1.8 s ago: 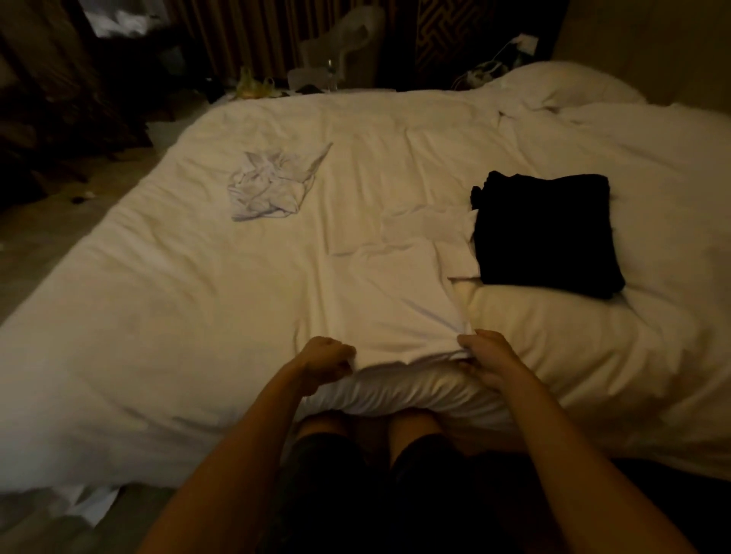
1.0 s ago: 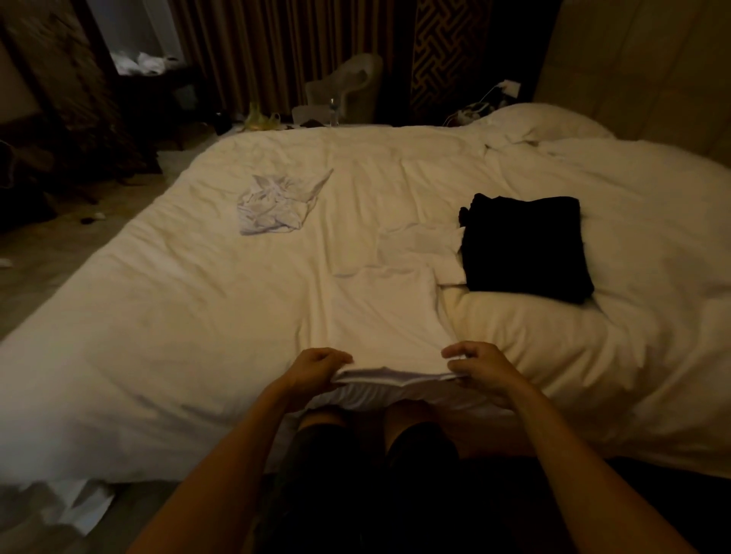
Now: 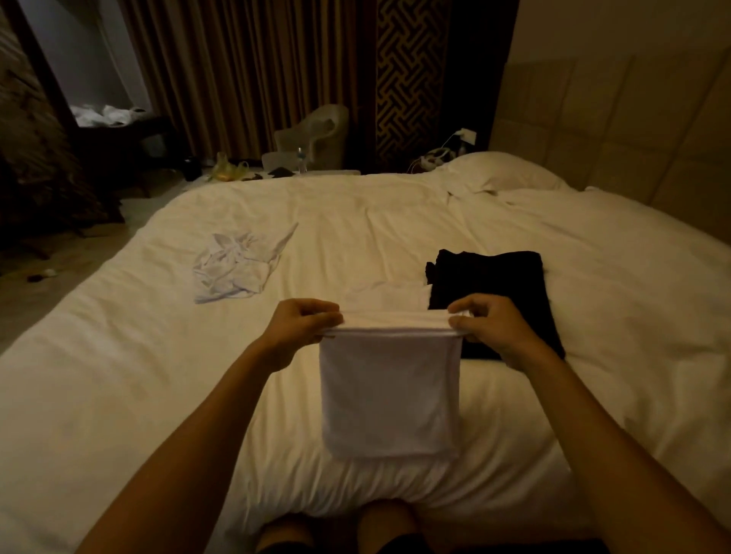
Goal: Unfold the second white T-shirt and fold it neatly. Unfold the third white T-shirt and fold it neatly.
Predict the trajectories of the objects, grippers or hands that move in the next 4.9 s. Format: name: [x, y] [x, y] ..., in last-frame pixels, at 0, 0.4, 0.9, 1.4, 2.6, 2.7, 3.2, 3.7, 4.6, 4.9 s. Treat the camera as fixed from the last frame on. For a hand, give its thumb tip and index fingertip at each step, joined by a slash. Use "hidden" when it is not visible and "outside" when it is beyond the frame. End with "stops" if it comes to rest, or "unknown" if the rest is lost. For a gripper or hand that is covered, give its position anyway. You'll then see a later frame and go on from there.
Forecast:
folded white T-shirt: [391, 383] [387, 352] [383, 234] [389, 313] [398, 317] stops
white T-shirt with printed lettering: [236, 265] [236, 265] [236, 265] [236, 265] [236, 265] [236, 265] [236, 265] [238, 285] [232, 369] [206, 386]
left hand: [340, 316]/[338, 310] [347, 282]/[345, 279] [342, 220]/[341, 217] [351, 336]/[349, 332] [319, 322]/[310, 306] [292, 326]/[282, 310] [223, 296]/[211, 281] [226, 322]/[225, 325] [211, 449]/[201, 430] [151, 420]/[139, 422]
right hand: [448, 319]/[449, 310] [426, 286]/[425, 276] [419, 221]/[419, 213] [429, 335]/[428, 326] [348, 316]/[360, 294] [318, 318]/[327, 296] [248, 293]/[252, 274] [258, 322]/[261, 320] [281, 416]/[281, 408] [122, 384]/[88, 360]

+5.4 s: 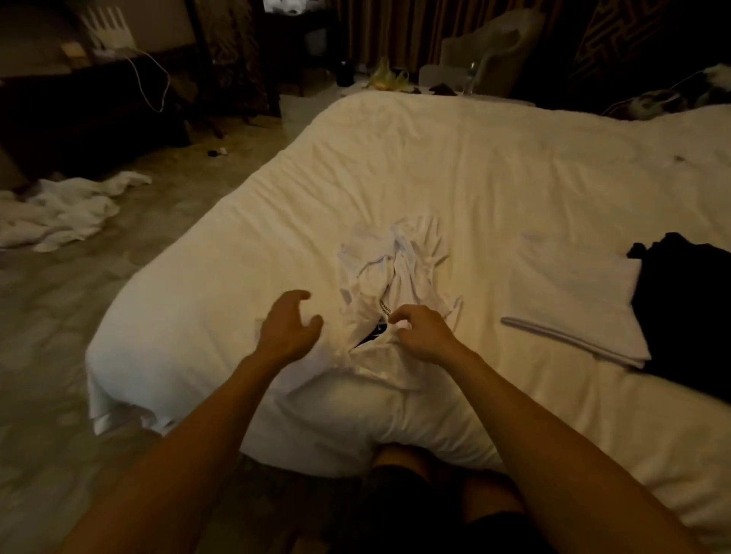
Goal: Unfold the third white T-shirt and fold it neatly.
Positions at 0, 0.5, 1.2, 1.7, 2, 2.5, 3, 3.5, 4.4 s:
white T-shirt with printed lettering: [377, 314] [365, 305] [353, 318] [358, 297] [372, 278] [527, 248] outside [482, 405] [444, 309]
left hand: [323, 315]/[305, 296] [293, 292]/[290, 301] [279, 296]/[278, 298] [280, 261]/[281, 261] [288, 206]/[290, 207] [378, 34]/[367, 29] unknown
right hand: [399, 330]/[389, 321] [388, 303]/[385, 299] [375, 291]/[365, 274] [403, 210]/[406, 219] [473, 151]/[466, 165] outside unknown

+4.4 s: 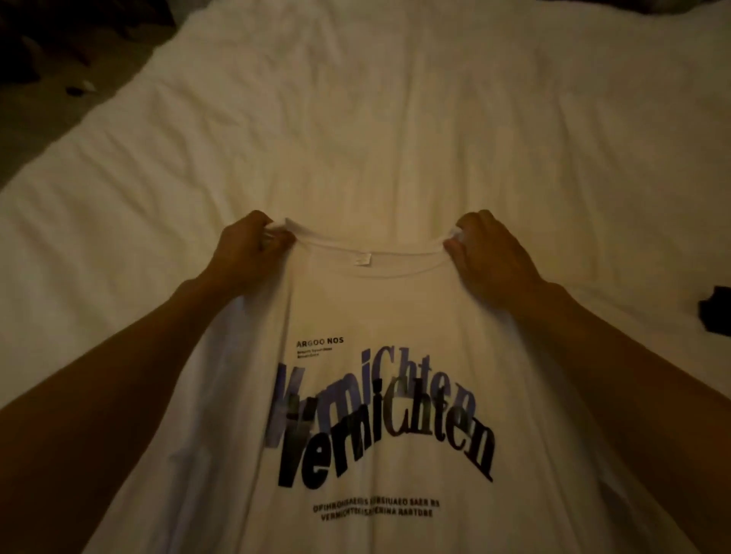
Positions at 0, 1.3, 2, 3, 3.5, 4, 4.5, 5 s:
white T-shirt with printed lettering: [377, 468] [394, 473] [421, 461] [377, 434] [377, 434] [377, 434] [382, 451] [367, 443]
left hand: [289, 232]/[270, 237] [602, 411]/[561, 348] [681, 372]/[649, 370] [595, 330]/[570, 281] [572, 330]/[542, 269] [226, 351]/[200, 303] [115, 369]/[101, 384] [41, 321]/[49, 325]
right hand: [451, 238]/[461, 235] [624, 366]/[648, 357] [718, 300]/[730, 310] [620, 335]/[641, 295] [612, 341]/[652, 281] [293, 400]/[337, 307] [105, 497]/[160, 384] [105, 413]/[128, 417]

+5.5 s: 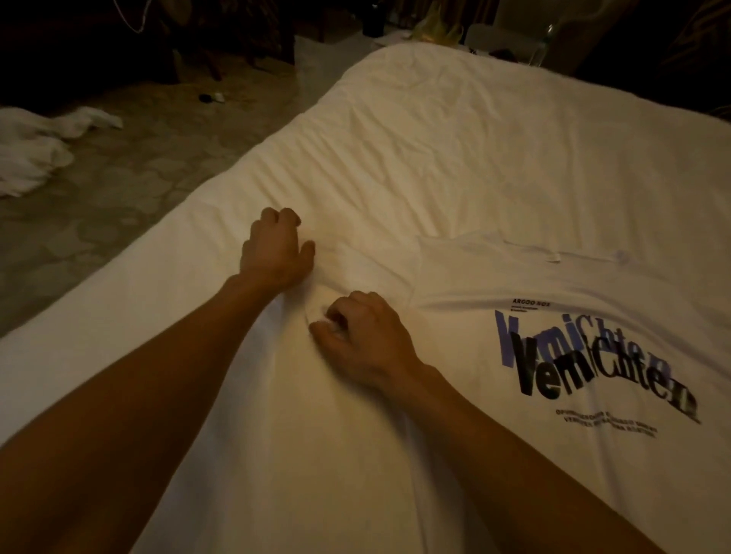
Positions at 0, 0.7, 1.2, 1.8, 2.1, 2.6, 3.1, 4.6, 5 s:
white T-shirt with printed lettering: [594, 440] [586, 459] [586, 459] [597, 492] [641, 545] outside outside outside outside
left hand: [311, 240]/[294, 220] [358, 287]/[343, 246] [460, 441]/[418, 361] outside outside outside outside outside outside
right hand: [316, 319]/[331, 320] [365, 298]/[395, 257] [544, 484]/[572, 404] outside outside outside outside outside outside

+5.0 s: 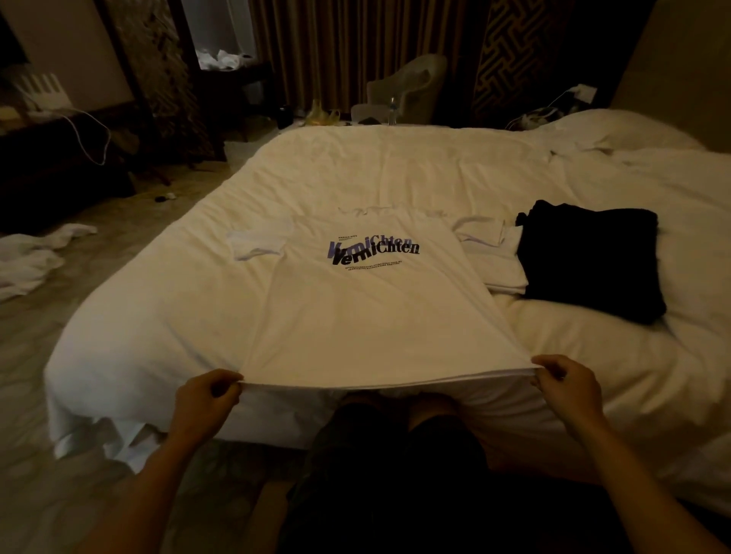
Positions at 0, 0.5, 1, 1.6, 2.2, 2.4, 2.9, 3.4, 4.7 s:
white T-shirt with printed lettering: [377, 290] [377, 289] [377, 289] [367, 273] [359, 257] [368, 265] [367, 262] [367, 262] [404, 270]
left hand: [235, 386]/[242, 379] [234, 364]/[234, 354] [219, 275]/[215, 269] [229, 233]/[225, 236] [265, 187]/[266, 193] [304, 188]/[300, 195] [316, 234]/[311, 224] [341, 212]/[334, 200] [487, 189]/[485, 194]
right hand: [538, 374]/[532, 365] [495, 351]/[491, 336] [285, 271]/[286, 266] [239, 259]/[241, 257] [289, 215]/[292, 217] [325, 232]/[327, 236] [317, 245]/[319, 236] [352, 217]/[360, 214] [487, 222]/[490, 223]

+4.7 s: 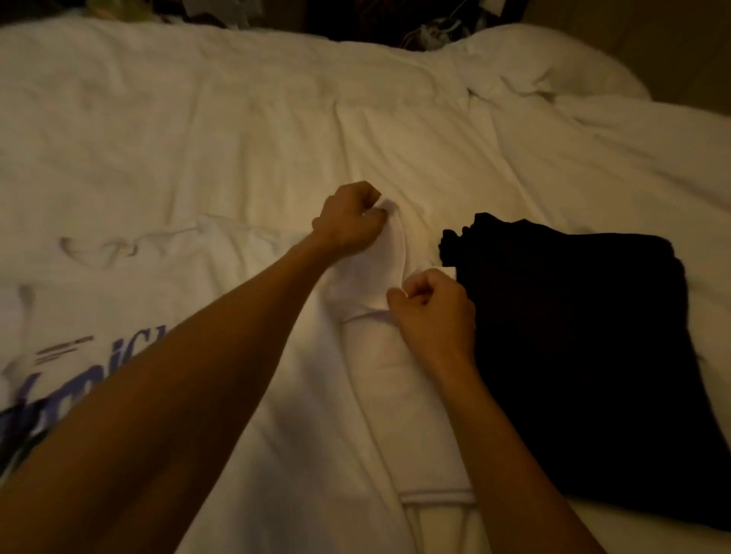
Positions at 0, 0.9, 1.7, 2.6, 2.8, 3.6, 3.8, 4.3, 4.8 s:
white T-shirt with printed lettering: [217, 428] [189, 461] [189, 461] [157, 497] [137, 525] outside outside [137, 507] [196, 416]
left hand: [389, 204]/[384, 211] [243, 289]/[226, 253] [134, 416]/[109, 348] outside unknown
right hand: [394, 294]/[402, 300] [250, 283]/[258, 256] [247, 386]/[274, 327] outside outside outside outside [491, 535]/[485, 528] [343, 270]/[340, 274]

